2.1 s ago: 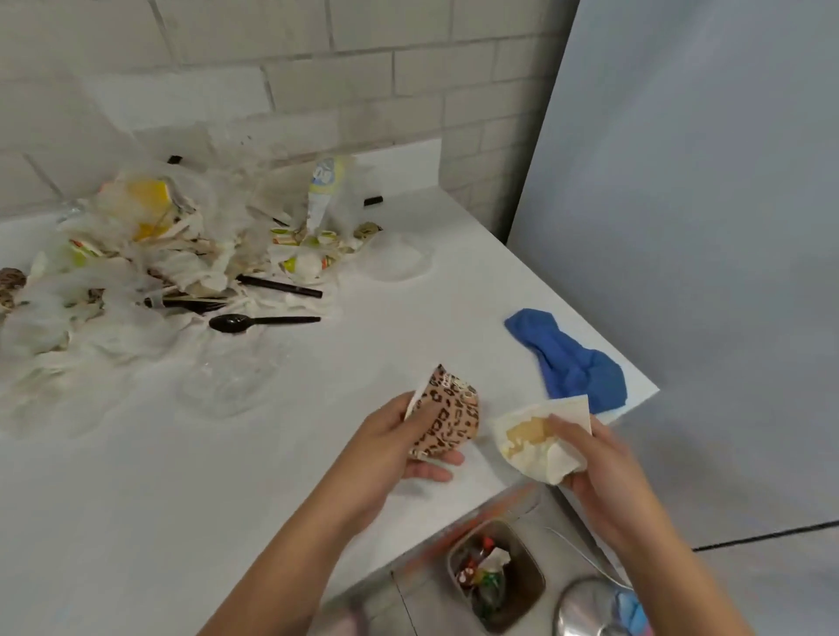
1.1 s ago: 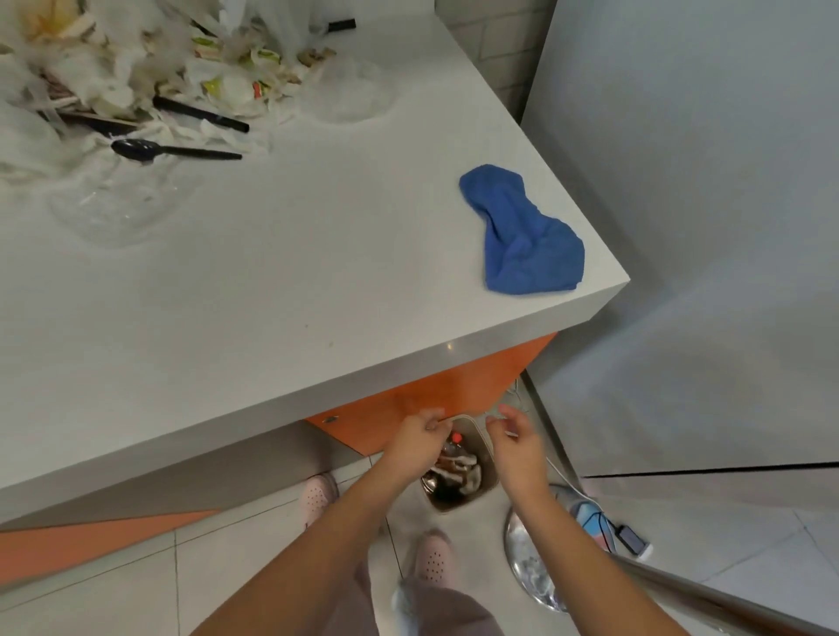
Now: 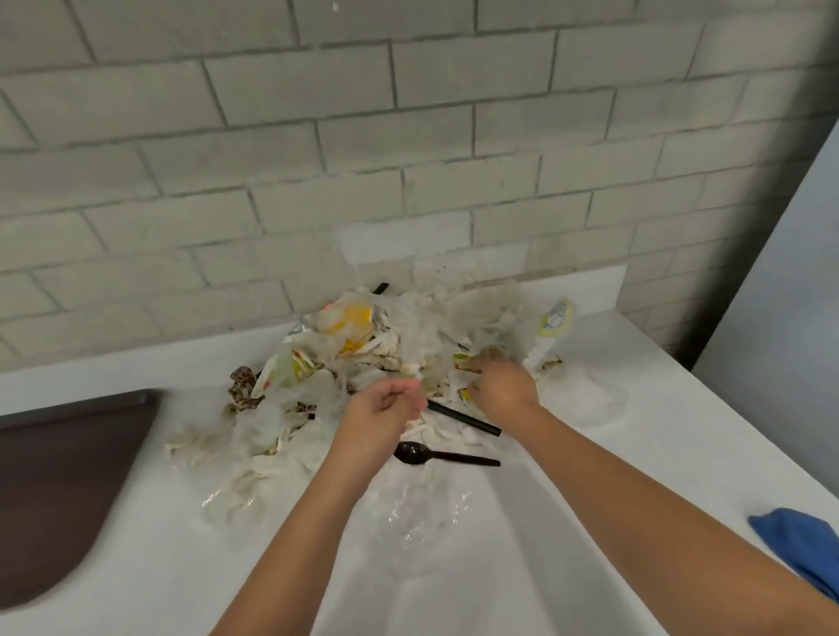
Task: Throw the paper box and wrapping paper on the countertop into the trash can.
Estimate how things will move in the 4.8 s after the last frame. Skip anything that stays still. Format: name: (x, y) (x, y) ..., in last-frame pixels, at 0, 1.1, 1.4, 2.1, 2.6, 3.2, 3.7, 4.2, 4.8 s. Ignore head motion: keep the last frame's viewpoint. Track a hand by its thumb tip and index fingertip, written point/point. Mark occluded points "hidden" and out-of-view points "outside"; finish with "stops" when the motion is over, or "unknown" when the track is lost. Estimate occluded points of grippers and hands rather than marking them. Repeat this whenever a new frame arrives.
fruit-print paper cup: (467, 372) (445, 337) (437, 339) (498, 389) outside outside outside hidden hidden
round white paper piece: hidden hidden hidden (267, 334) (632, 543) outside hidden hidden hidden
clear plastic bag with yellow label: (551, 328) (607, 396) stops
left hand: (415, 392)/(424, 384) (276, 324)/(285, 317) (281, 364)/(279, 368) (255, 317)/(249, 308) (616, 536)/(614, 478) outside outside (571, 634)/(596, 624) (240, 381)/(247, 369)
right hand: (470, 382)/(473, 360) (457, 322)/(453, 332) (456, 319)/(443, 328) (524, 366)/(509, 362) (798, 614)/(774, 606) outside outside outside (320, 360)/(308, 347)

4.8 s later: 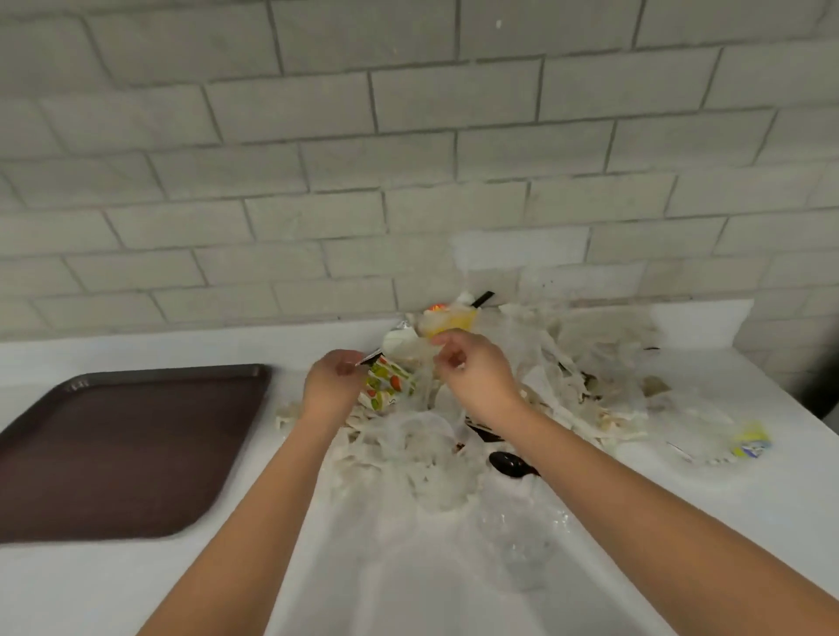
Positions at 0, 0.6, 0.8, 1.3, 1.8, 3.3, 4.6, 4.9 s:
fruit-print paper cup: (387, 382) (387, 375) (378, 357) (590, 502) outside hidden hidden hidden
crushed white-bottomed paper cup: (404, 345) (390, 338) (391, 320) (718, 488) outside hidden hidden hidden
torn leopard-print paper piece: hidden hidden hidden hidden hidden (404, 397) (365, 375) (366, 371)
left hand: (359, 367)/(366, 357) (391, 373)/(375, 347) (376, 351)/(376, 352) (605, 489)/(599, 479) outside (417, 459)/(429, 451) (346, 365)/(351, 364) (352, 370)/(358, 370)
right hand: (439, 357)/(427, 344) (399, 330)/(396, 317) (397, 316)/(396, 301) (715, 491)/(725, 480) outside (520, 432)/(513, 420) (379, 359)/(373, 359) (386, 366)/(370, 359)

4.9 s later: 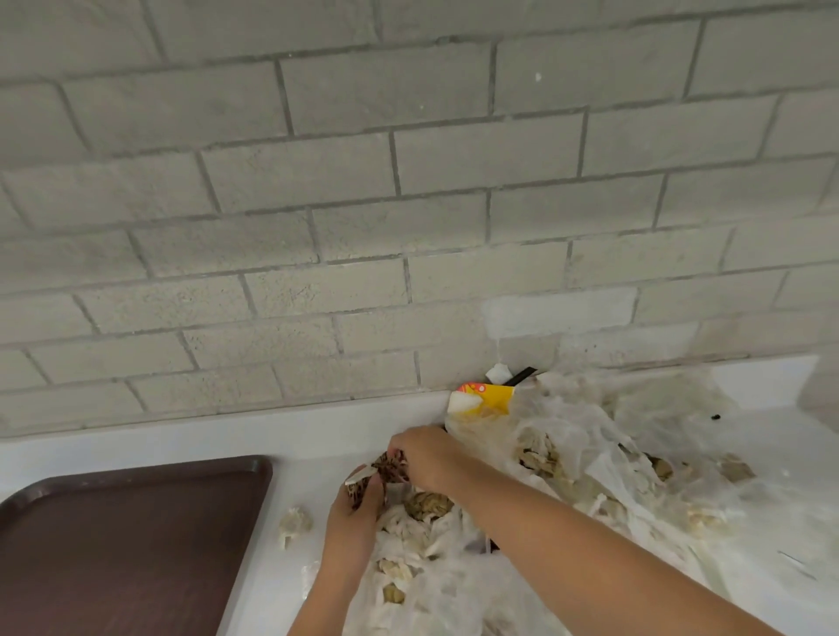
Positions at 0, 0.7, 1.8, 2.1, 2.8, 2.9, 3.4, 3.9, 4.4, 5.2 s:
torn leopard-print paper piece: (359, 485) outside outside outside hidden hidden hidden hidden hidden hidden
torn leopard-print paper piece: (389, 467) outside outside outside hidden hidden hidden hidden hidden hidden
yellow paper box: (481, 399) (481, 399) (481, 399) (481, 399) (481, 399) (481, 399) (463, 417) (470, 397) outside outside
crumpled white wrapping paper: hidden hidden hidden hidden hidden hidden (421, 468) (410, 447) (590, 584) outside
left hand: (376, 474)/(383, 471) outside unknown
right hand: (414, 460)/(392, 449) outside outside unknown

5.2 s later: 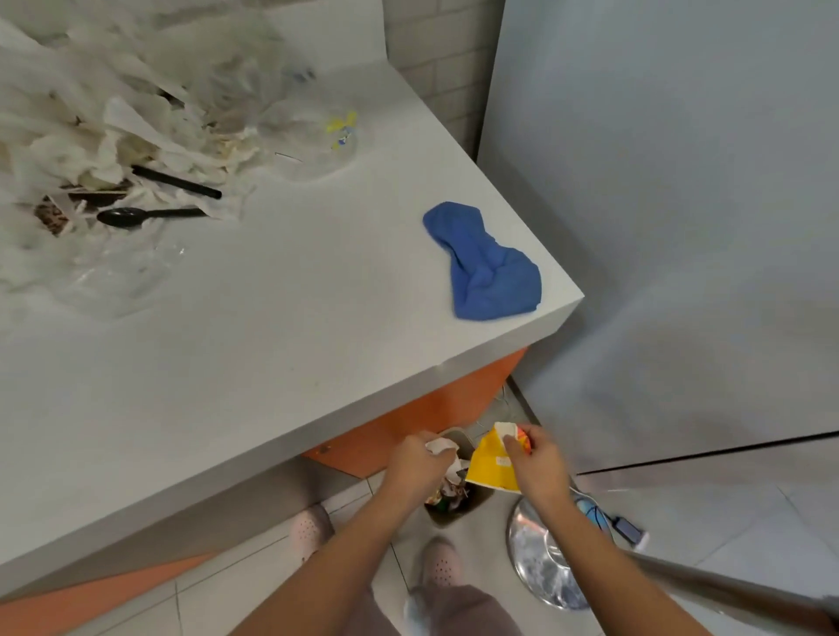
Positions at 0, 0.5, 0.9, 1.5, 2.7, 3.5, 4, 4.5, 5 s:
yellow paper box: (498, 459) (468, 480) stops
crumpled white wrapping paper: (446, 456) (430, 467) (430, 467) (430, 467) (430, 467) (430, 467) (430, 467) (430, 467) hidden
leopard-print paper cup: (52, 214) (52, 214) (52, 214) hidden (43, 211) (83, 152) (141, 170) (317, 261) (505, 446)
leopard-print paper cup: hidden hidden hidden hidden hidden hidden outside (161, 239) (430, 462)
left hand: (453, 452)/(448, 446) (434, 431)/(430, 415) (235, 317)/(245, 298) (52, 271)/outside (8, 303)/(31, 260) (25, 176)/(44, 172) outside (145, 210)/(148, 207) (417, 447)/(438, 437)
right hand: (506, 436)/(511, 427) (464, 411)/(458, 395) (271, 292)/(243, 280) (57, 166)/(47, 162) (46, 233)/(36, 193) (89, 164)/(111, 124) (149, 177)/(169, 149) (320, 256)/(327, 232) (500, 447)/(506, 422)

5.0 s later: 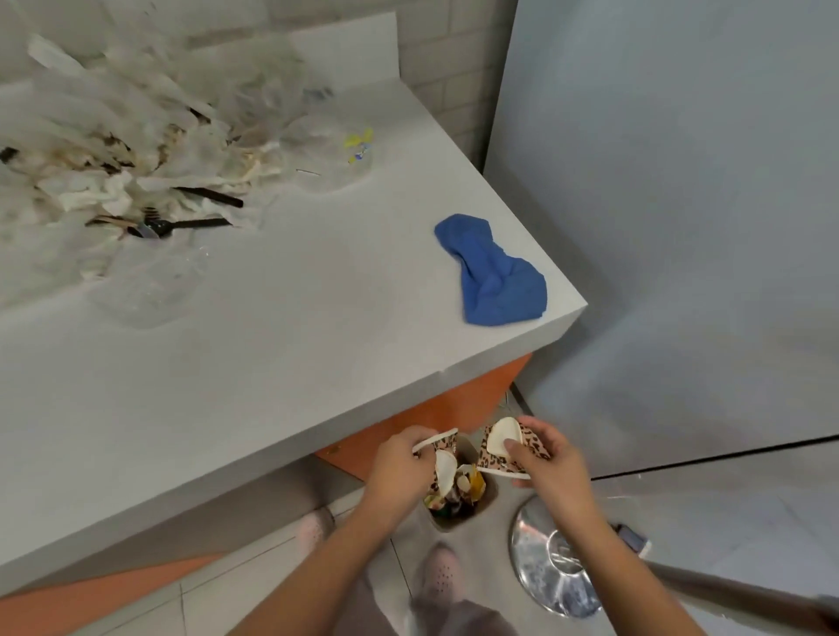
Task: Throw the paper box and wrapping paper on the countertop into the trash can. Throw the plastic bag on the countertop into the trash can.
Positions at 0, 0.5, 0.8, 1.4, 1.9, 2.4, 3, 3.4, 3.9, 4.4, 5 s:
leopard-print paper cup: (511, 447) (454, 484) (454, 484) hidden hidden hidden hidden hidden hidden hidden hidden
leopard-print paper cup: (439, 462) (437, 487) (437, 487) hidden hidden hidden hidden hidden hidden hidden hidden
black plastic straw: hidden hidden hidden hidden hidden hidden (39, 24) (72, 101) (62, 115) (62, 115) (120, 157)
black plastic straw: (17, 137) (17, 137) (17, 137) (17, 137) (17, 137) (17, 137) (17, 137) (17, 137) (17, 137) (49, 102) (13, 133)
bunch of crumpled white tissues: hidden hidden hidden hidden hidden (177, 118) (166, 48) (184, 164) (176, 179) (176, 179) (165, 197)
bunch of crumpled white tissues: hidden hidden hidden hidden hidden outside outside outside (114, 87) outside outside
translucent white plastic bag: hidden hidden hidden (166, 130) (166, 130) (169, 179) (113, 203) outside stops
left hand: (427, 446)/(447, 437) (449, 450)/(444, 436) (407, 408)/(413, 395) (34, 242)/(37, 221) (110, 132)/(40, 33) (111, 217)/(125, 186) (123, 239)/(122, 182) outside (163, 150)/(150, 116) outside (21, 187)/outside
right hand: (506, 447)/(512, 423) (484, 444)/(501, 419) (439, 391)/(431, 375) (185, 236)/(157, 214) (134, 168)/(155, 100) (203, 151)/(183, 83) (184, 69)/(179, 39) (214, 178)/(178, 145) (227, 195)/(178, 152) (217, 148)/(184, 124) (163, 180)/(148, 147)

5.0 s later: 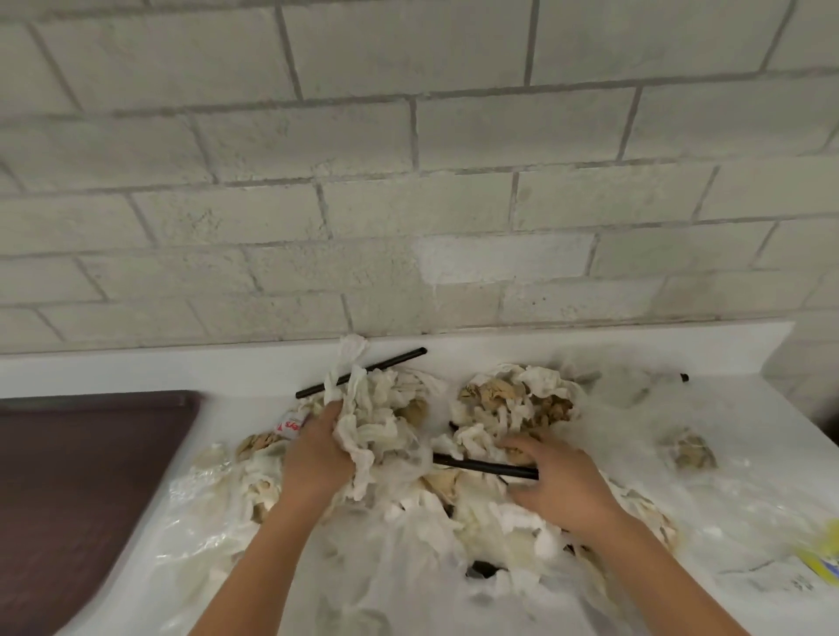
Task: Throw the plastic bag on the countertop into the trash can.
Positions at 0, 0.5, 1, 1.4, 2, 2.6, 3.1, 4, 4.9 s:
black plastic straw: (485, 467) (550, 331) (575, 361) (580, 401) (512, 358) (519, 450) stops
black plastic straw: (362, 372) (347, 352) (313, 363) (300, 379) (281, 403) stops
bunch of crumpled white tissues: (509, 518) (541, 447) (555, 444) (539, 449) (511, 410) (560, 498) stops
bunch of crumpled white tissues: (370, 417) (367, 422) (332, 422) (313, 404) (388, 391) (413, 420) (390, 424) stops
translucent white plastic bag: (380, 570) (380, 570) (380, 570) (380, 570) (380, 570) (380, 570) (380, 570) outside (206, 630)
thin clear plastic bag: (623, 407) (623, 407) (623, 407) (623, 407) (623, 407) (596, 403) (672, 355) outside outside
left hand: (359, 446)/(346, 409) (334, 422)/(332, 419) (348, 422)/(334, 391) (294, 404)/(304, 409) (404, 384)/(402, 341) (411, 449)/(410, 370) outside/(538, 559) outside outside/(194, 635)
right hand: (504, 484)/(492, 433) (527, 397)/(529, 364) (561, 386)/(542, 360) (549, 388)/(544, 361) (509, 371)/(497, 327) (593, 412)/(600, 404) (726, 344)/(738, 345) (617, 568)/(676, 615) outside

